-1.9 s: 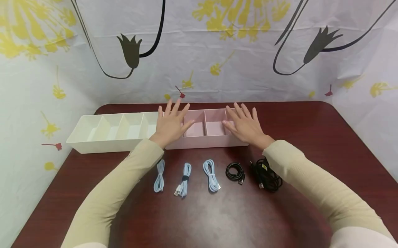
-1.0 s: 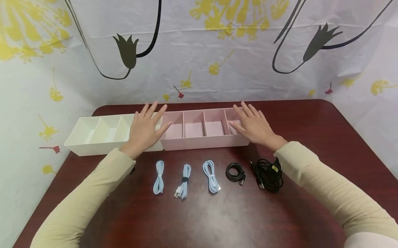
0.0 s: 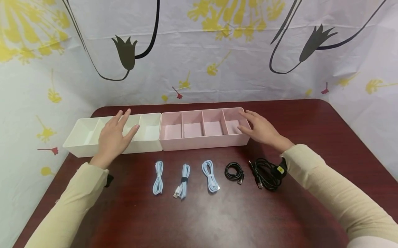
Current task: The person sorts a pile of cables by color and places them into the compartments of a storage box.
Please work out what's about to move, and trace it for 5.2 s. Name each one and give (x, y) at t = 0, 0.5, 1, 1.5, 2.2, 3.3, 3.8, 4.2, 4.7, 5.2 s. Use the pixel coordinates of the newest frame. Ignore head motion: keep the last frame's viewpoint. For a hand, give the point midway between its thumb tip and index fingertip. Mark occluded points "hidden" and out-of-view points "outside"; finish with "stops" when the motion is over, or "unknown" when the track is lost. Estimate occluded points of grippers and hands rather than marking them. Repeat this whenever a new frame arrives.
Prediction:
right hand: (243, 119) (249, 120) (250, 120) (249, 119) (249, 121) stops

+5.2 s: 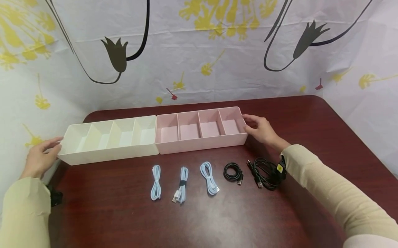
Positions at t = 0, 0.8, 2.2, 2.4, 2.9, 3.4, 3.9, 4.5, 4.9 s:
white four-compartment storage box: (109, 139) (109, 139) (130, 137) (132, 137) (134, 137) (139, 137) (145, 136) (152, 134) (157, 133)
pink four-compartment storage box: (201, 130) (202, 129) (221, 128) (223, 128) (226, 128) (229, 128) (236, 127) (242, 126) (247, 126)
left hand: (67, 140) (67, 140) (87, 138) (88, 138) (91, 138) (95, 138) (102, 136) (111, 133) (115, 132)
right hand: (247, 121) (248, 121) (267, 119) (268, 120) (272, 121) (276, 121) (283, 120) (289, 121) (294, 121)

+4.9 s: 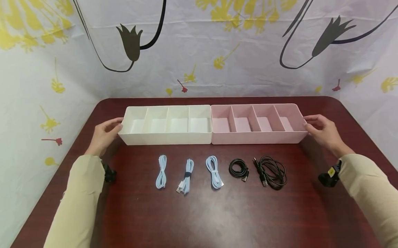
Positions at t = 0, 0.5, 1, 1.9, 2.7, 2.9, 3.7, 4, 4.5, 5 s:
white four-compartment storage box: (166, 125) (169, 125) (172, 125) (178, 126) stops
pink four-compartment storage box: (257, 124) (262, 124) (265, 124) (271, 125) (274, 126) stops
left hand: (126, 121) (130, 121) (133, 121) (138, 122) (141, 123) stops
right hand: (308, 122) (311, 123) (315, 124) (321, 124) (324, 124) (325, 124) (327, 124) (329, 127) (334, 134) (324, 140)

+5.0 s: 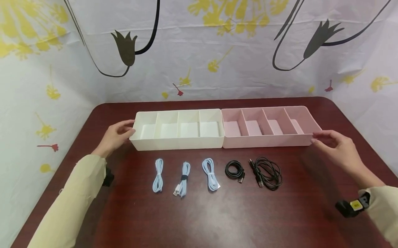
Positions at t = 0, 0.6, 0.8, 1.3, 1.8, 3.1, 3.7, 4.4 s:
right hand: (318, 139) (297, 150) (292, 154) (281, 159) (276, 160) (271, 163) stops

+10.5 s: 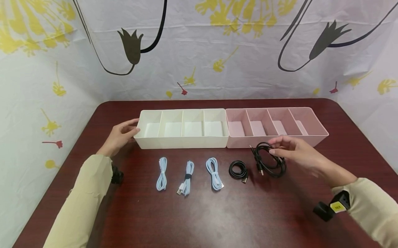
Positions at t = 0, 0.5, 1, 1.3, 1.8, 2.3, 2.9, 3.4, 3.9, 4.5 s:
large loosely coiled black cable: (269, 160) (271, 150) (268, 138) (268, 133) (267, 125) (266, 121) (264, 119) (263, 119) (262, 120) (260, 121)
right hand: (273, 147) (274, 137) (271, 127) (273, 122) (271, 113) (270, 108) (268, 106) (268, 106) (268, 108) (265, 109)

